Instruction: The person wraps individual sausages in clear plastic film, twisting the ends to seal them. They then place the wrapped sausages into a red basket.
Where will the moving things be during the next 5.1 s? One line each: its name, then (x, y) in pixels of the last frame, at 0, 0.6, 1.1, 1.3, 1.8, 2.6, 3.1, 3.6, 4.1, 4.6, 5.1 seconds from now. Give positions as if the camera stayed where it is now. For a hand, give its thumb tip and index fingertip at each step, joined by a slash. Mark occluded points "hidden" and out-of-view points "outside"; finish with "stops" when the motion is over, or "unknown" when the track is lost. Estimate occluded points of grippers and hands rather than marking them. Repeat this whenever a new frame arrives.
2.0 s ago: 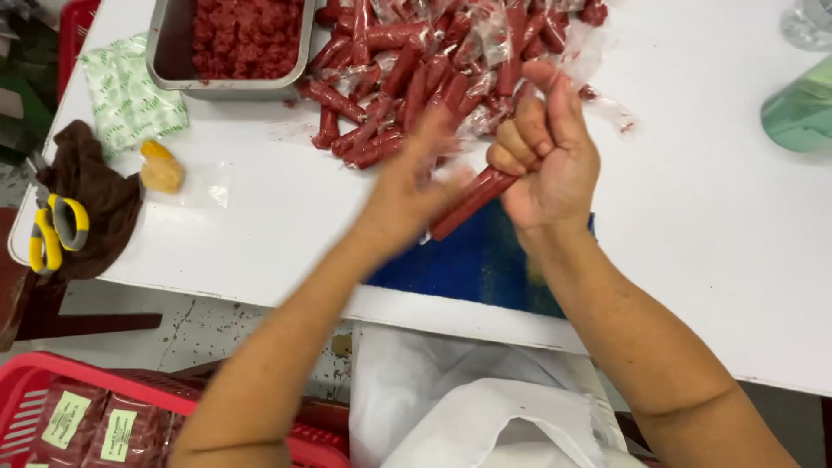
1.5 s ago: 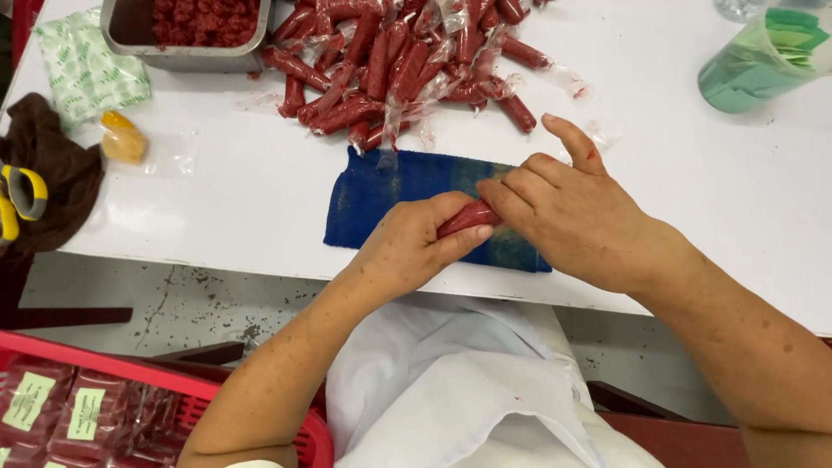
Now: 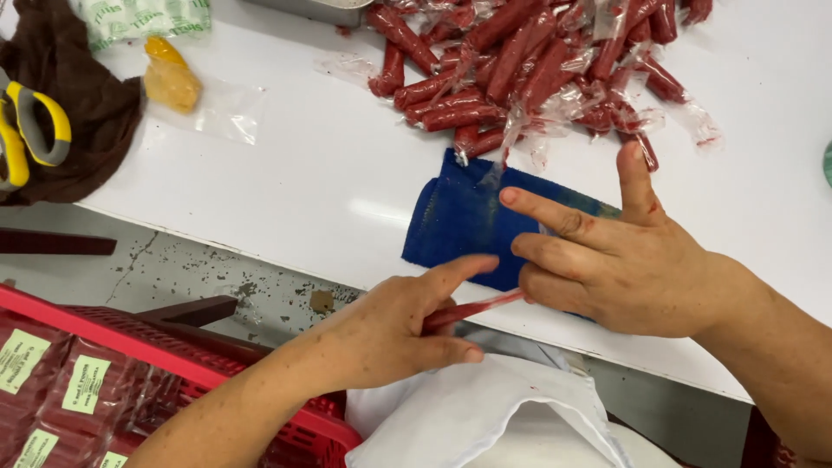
red sausage in clear film: (435, 320) (355, 272) (273, 223) (316, 231) (406, 248) (516, 270) (568, 277) (561, 255) (635, 227) (699, 202) (726, 213)
red sausage in clear film: (660, 78) (660, 78) (660, 78) (660, 78) (660, 78) (660, 78) (660, 78) (660, 78) (660, 78) (681, 79) (668, 212)
left hand: (480, 355)/(499, 265) (373, 240)/(392, 241) (279, 175)/(307, 194) (299, 21)/outside (486, 199)/(496, 199) (572, 298)/(578, 314) (601, 265)/(587, 274) (599, 313)/(603, 278) (646, 261)/(637, 260) (669, 77)/(666, 78) (672, 230)/(636, 231)
right hand: (529, 268)/(549, 284) (406, 157)/(423, 151) outside (306, 28)/outside (541, 176)/(539, 198) (595, 284)/(600, 282) (594, 292)/(591, 302) (585, 265)/(575, 252) (594, 266)/(579, 252) (716, 202)/(729, 171) outside

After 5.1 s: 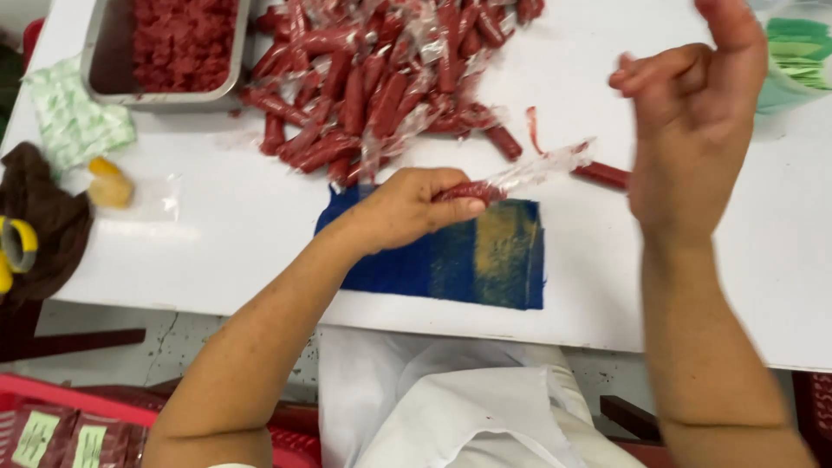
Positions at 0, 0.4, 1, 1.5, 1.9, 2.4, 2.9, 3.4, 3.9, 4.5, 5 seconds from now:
red sausage in clear film: (468, 194) (390, 240) (330, 262) (255, 315) (166, 320) (255, 331) (342, 342) (429, 353) (417, 244) (451, 251) (483, 237)
small yellow tool: (109, 183) (109, 183) (109, 183) (109, 183) (109, 183) (109, 183) (109, 183) (109, 183) (109, 183) (109, 183) (183, 144)
small clear plastic bag: (146, 196) (146, 196) (146, 196) (146, 196) (146, 196) (146, 196) (146, 196) (146, 196) (146, 196) (146, 196) (219, 141)
left hand: (480, 208)/(451, 216) (418, 251)/(382, 266) (349, 272)/(348, 260) (273, 264)/(271, 195) (188, 280)/(213, 267) (146, 155)/(167, 149) (265, 346)/(342, 297) (406, 321)/(417, 320) (455, 268)/(464, 284) (218, 171)/(222, 160) (186, 153)/(164, 143)
right hand: (639, 64)/(710, 0) (443, 226)/(422, 230) (340, 235)/(347, 248) (293, 228)/(296, 244) unknown

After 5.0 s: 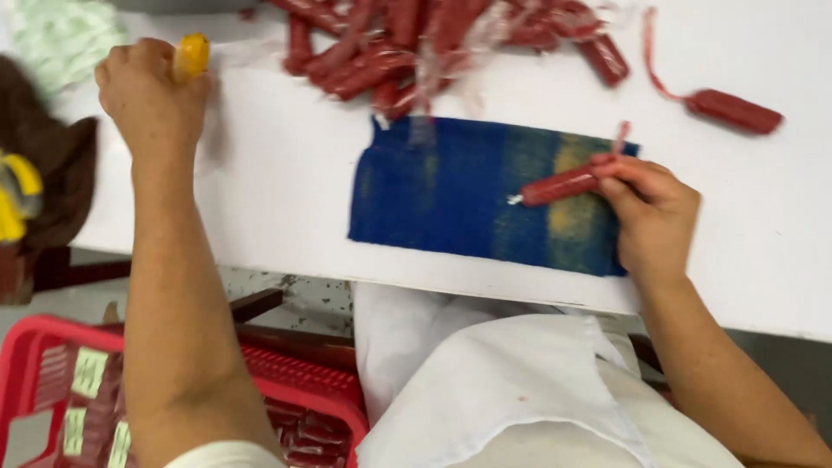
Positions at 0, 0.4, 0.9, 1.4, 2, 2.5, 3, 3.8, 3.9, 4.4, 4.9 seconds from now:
red sausage in clear film: (562, 186) (558, 187) (561, 182) (526, 221) (511, 176) (522, 167) (600, 150) (727, 122) (767, 39) outside outside
red sausage in clear film: hidden hidden hidden hidden hidden hidden hidden hidden hidden (541, 134) (513, 169)
small yellow tool: (191, 58) (488, 205) (491, 193) (211, 86) stops
small clear plastic bag: (234, 55) (479, 224) (494, 212) (405, 165) stops
left hand: (197, 71)/(168, 58) (473, 209)/(494, 186) (493, 200)/(501, 178) (555, 263)/(534, 214) (504, 203)/(459, 159) (510, 205)/(488, 165) (516, 162)/(513, 147) (412, 96)/(463, 62) (409, 100)/(452, 81) outside (460, 234)/(493, 192)
right hand: (600, 176)/(601, 168) (600, 177)/(599, 169) (599, 171)/(601, 165) (537, 229)/(523, 234) (500, 188)/(504, 179) (510, 175)/(528, 150) (507, 169)/(495, 157) (712, 72)/(686, 95) (727, 48)/(741, 8) (546, 60)/(542, 62) (539, 230)/(531, 230)

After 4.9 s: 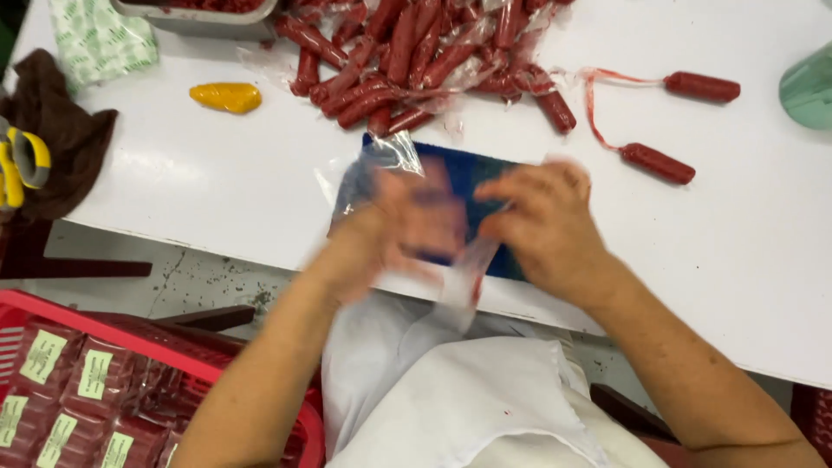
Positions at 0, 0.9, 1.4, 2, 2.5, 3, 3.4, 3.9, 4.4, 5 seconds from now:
red sausage in clear film: (476, 190) (444, 229) (496, 249) (502, 222) (520, 248) (709, 123) stops
red sausage in clear film: hidden hidden hidden (504, 86) (504, 86) (504, 86) (504, 76) (518, 252) (477, 253) (478, 277)
small clear plastic bag: (368, 175) (368, 175) (368, 175) (368, 175) (368, 175) (345, 175) (280, 173) stops
left hand: (422, 218)/(457, 202) (490, 243)/(498, 268) (508, 223)/(492, 252) (507, 248)/(472, 195) (461, 121)/(463, 120) (336, 162)/(340, 161) (382, 142)/(331, 62) (526, 217)/(559, 245) (511, 264)/(474, 270) (501, 292)/(461, 288)
right hand: (492, 236)/(487, 239) (485, 224)/(484, 221) (515, 244)/(507, 251) (493, 232)/(511, 207) (530, 207)/(514, 223) (562, 108)/(591, 80) (533, 62)/(533, 56) (595, 183)/(535, 134) (533, 251)/(491, 224) (515, 234)/(523, 240)

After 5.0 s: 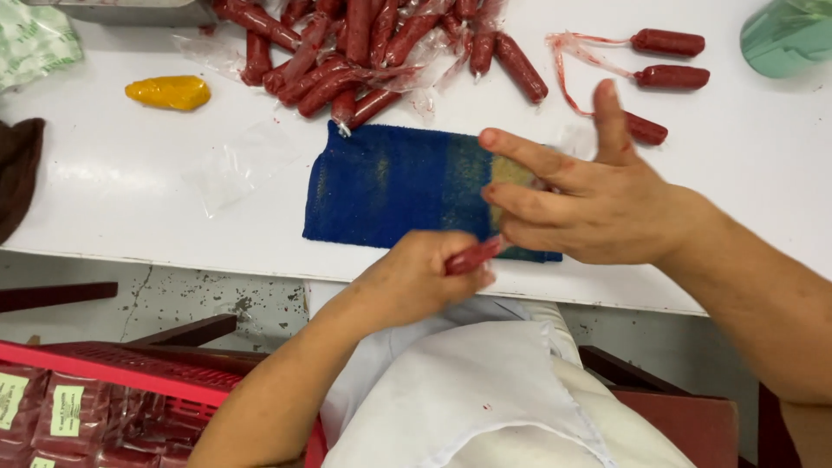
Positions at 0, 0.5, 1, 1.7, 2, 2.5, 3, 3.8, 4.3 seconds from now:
red sausage in clear film: (465, 260) (429, 240) (258, 267) (424, 218) (472, 204) (435, 200) (466, 224) (511, 214) (641, 74)
red sausage in clear film: (521, 68) (521, 68) (521, 68) (521, 68) (521, 68) (521, 68) (521, 68) (521, 68) (504, 111)
left hand: (490, 272)/(449, 274) (470, 238)/(464, 176) (252, 233)/(274, 230) (331, 239)/(370, 223) (441, 296)/(446, 298) (475, 225)/(492, 237) (500, 263)/(472, 210) (509, 94)/(506, 87) (503, 122)/(499, 62)
right hand: (499, 211)/(507, 216) (477, 197)/(470, 183) unknown

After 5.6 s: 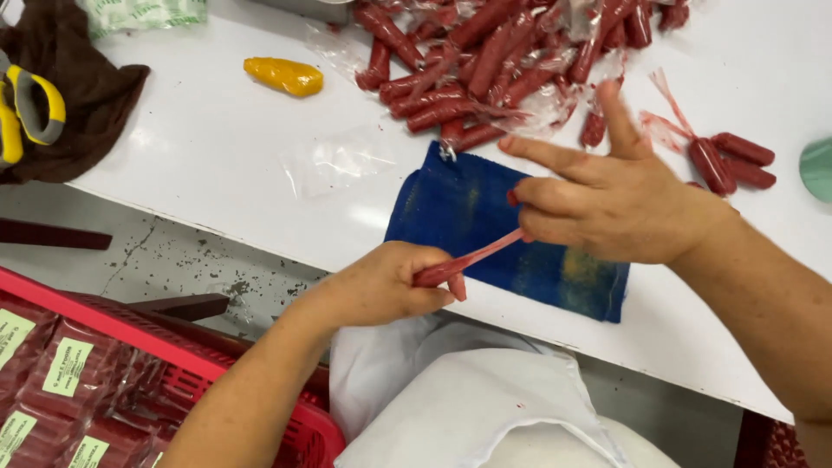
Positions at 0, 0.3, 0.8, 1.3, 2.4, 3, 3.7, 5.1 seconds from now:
red sausage in clear film: (435, 273) (384, 237) hidden hidden (545, 247) (583, 278) hidden outside
red sausage in clear film: (594, 125) (594, 125) (594, 125) (594, 125) (594, 125) (594, 125) (594, 125) (521, 233)
left hand: (450, 293)/(466, 281) (431, 195)/(433, 144) (343, 104)/(350, 76) (451, 258)/(455, 236) (559, 280)/(566, 292) (590, 297)/(568, 271) (568, 215)/(571, 218) (545, 243)/(541, 239)
right hand: (513, 216)/(535, 212) (447, 143)/(452, 147) (348, 81)/(324, 100) (512, 232)/(516, 234) (581, 260)/(580, 260) (588, 281)/(580, 286) (558, 253)/(553, 254) (560, 242)/(552, 214)

